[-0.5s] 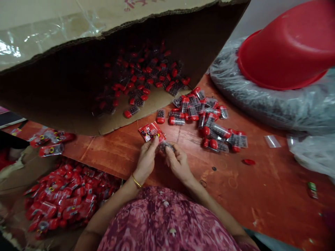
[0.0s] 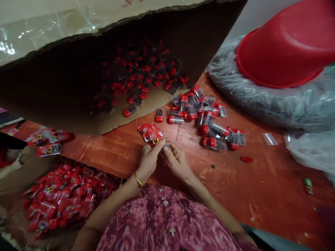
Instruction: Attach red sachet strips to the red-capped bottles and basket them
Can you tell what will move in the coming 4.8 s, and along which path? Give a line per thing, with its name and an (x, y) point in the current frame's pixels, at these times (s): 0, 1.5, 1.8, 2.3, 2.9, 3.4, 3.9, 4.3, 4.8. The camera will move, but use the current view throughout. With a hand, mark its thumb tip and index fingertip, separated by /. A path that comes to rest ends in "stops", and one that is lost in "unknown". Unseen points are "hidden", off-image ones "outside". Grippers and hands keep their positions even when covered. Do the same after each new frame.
red-capped clear bottle: (218, 144) (197, 136) (190, 135) (191, 150) (191, 150) (187, 150) (180, 163) (175, 160) (169, 152)
red printed sachet sleeve: hidden hidden hidden (157, 135) (158, 145) (162, 145) (166, 148) (162, 148) (160, 145)
red-capped clear bottle: hidden hidden (182, 131) (186, 136) stops
left hand: (164, 139)/(167, 142) (99, 154)/(97, 148) (148, 136)/(149, 131) (152, 136)/(153, 130) (162, 147)/(160, 147) (164, 141)/(160, 144) (168, 145)/(165, 148) (171, 149)/(167, 150) (171, 148)/(169, 150)
right hand: (164, 147)/(161, 148) (190, 138)/(197, 127) (184, 136)/(189, 127) (163, 140)/(162, 134) (164, 145)/(163, 152) (186, 153)/(187, 144) (181, 162)/(176, 163) (177, 158)/(173, 160) (177, 152)/(173, 154)

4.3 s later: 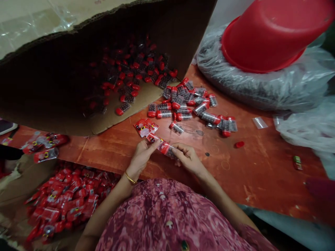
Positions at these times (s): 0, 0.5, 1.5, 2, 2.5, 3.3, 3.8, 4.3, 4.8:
red-capped clear bottle: (169, 151) (162, 143) hidden hidden hidden hidden hidden hidden hidden
red-capped clear bottle: (177, 128) (177, 128) (173, 130) (171, 129) (174, 128) (174, 128) (177, 130) (179, 140) (168, 145)
red printed sachet sleeve: hidden hidden hidden hidden (153, 129) (158, 138) (155, 133) (154, 132) (163, 138)
right hand: (170, 149)/(167, 151) (169, 143)/(167, 146) (173, 133)/(174, 125) (171, 135)/(171, 127) (158, 133)/(156, 130) (167, 139)/(167, 140) (178, 134)/(176, 135) (184, 142)/(175, 139) (172, 147)/(164, 145)

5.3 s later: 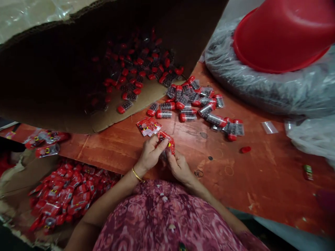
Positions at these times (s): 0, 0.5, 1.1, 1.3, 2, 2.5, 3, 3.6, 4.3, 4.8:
red-capped clear bottle: (167, 150) (167, 145) (167, 147) (166, 147) (162, 153) (164, 157) (163, 154) (169, 152) (169, 154) (168, 157)
red printed sachet sleeve: (168, 142) (152, 133) (154, 135) (153, 138) (163, 133) (166, 135) (163, 133) (157, 138) (153, 143) (154, 145)
left hand: (168, 139)/(169, 142) (150, 127)/(149, 131) (153, 130)/(152, 135) (154, 132)/(153, 138) (167, 127)/(165, 133) (170, 131)/(165, 139) (162, 128)/(162, 134) (158, 135)/(157, 139) (154, 138)/(154, 142) (155, 139)/(155, 141)
right hand: (168, 152)/(162, 160) (173, 155)/(169, 141) (173, 155)/(169, 145) (172, 155)/(167, 145) (163, 160)/(163, 148) (163, 164)/(158, 152) (162, 161)/(159, 150) (168, 159)/(166, 148) (168, 161)/(166, 149) (166, 163)/(162, 155)

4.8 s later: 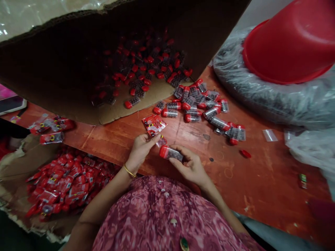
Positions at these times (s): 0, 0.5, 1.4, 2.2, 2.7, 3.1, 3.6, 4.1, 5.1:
red-capped clear bottle: (171, 154) (172, 146) (166, 141) (159, 139) (135, 134) hidden hidden hidden hidden
red printed sachet sleeve: (160, 140) (159, 137) (157, 133) (154, 134) (133, 132) hidden hidden hidden hidden
red-capped clear bottle: hidden hidden (221, 123) (221, 123) (221, 123) (215, 123) (183, 134) (187, 132) (191, 138)
left hand: (163, 135)/(161, 137) (164, 136)/(162, 137) (169, 137)/(168, 138) (162, 133)/(165, 138) (138, 140)/(140, 142) unknown
right hand: (171, 159)/(167, 151) (171, 151)/(170, 144) (164, 147)/(165, 137) (165, 146)/(164, 140) (166, 137)/(167, 138) (202, 126)/(204, 120) (181, 141)/(180, 133) (172, 133)/(168, 130) (182, 139)/(186, 136)

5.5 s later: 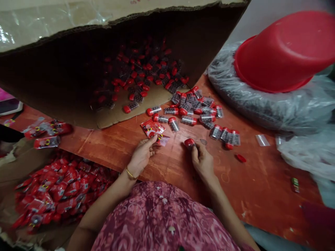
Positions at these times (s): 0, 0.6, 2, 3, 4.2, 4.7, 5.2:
red-capped clear bottle: (191, 146) (174, 156) (170, 158) (160, 145) (95, 181) hidden hidden
red printed sachet sleeve: (160, 139) (165, 146) (160, 142) (156, 136) (98, 179) hidden hidden
left hand: (161, 134)/(158, 140) (166, 141)/(165, 144) (168, 145)/(167, 144) (164, 141)/(165, 143) (100, 175)/(103, 176) (68, 192)/(61, 201) (62, 181)/(58, 202)
right hand: (193, 147)/(189, 143) (178, 153)/(173, 153) (175, 154)/(172, 152) (163, 148)/(166, 148) (155, 155)/(158, 155) stops

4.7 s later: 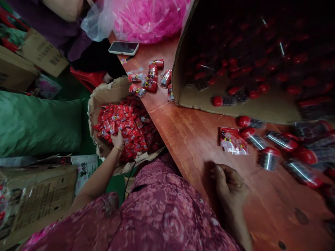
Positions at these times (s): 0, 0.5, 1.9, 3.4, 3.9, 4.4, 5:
red-capped clear bottle: (268, 159) (268, 159) (277, 154) hidden hidden (291, 197) (261, 182)
red printed sachet sleeve: hidden hidden hidden (261, 161) (267, 154) (249, 160) (247, 160)
left hand: (123, 129)/(116, 131) (123, 119)/(114, 130) (140, 104)/(139, 101) (254, 154)/(245, 148) (241, 144)/(237, 137) (263, 162)/(243, 160) (265, 158)/(240, 155)
right hand: (217, 168)/(215, 167) (216, 166)/(216, 168) (284, 153)/(302, 148) (286, 172)/(259, 180) (312, 174)/(277, 178) (267, 165)/(244, 169) (249, 184)/(262, 180)

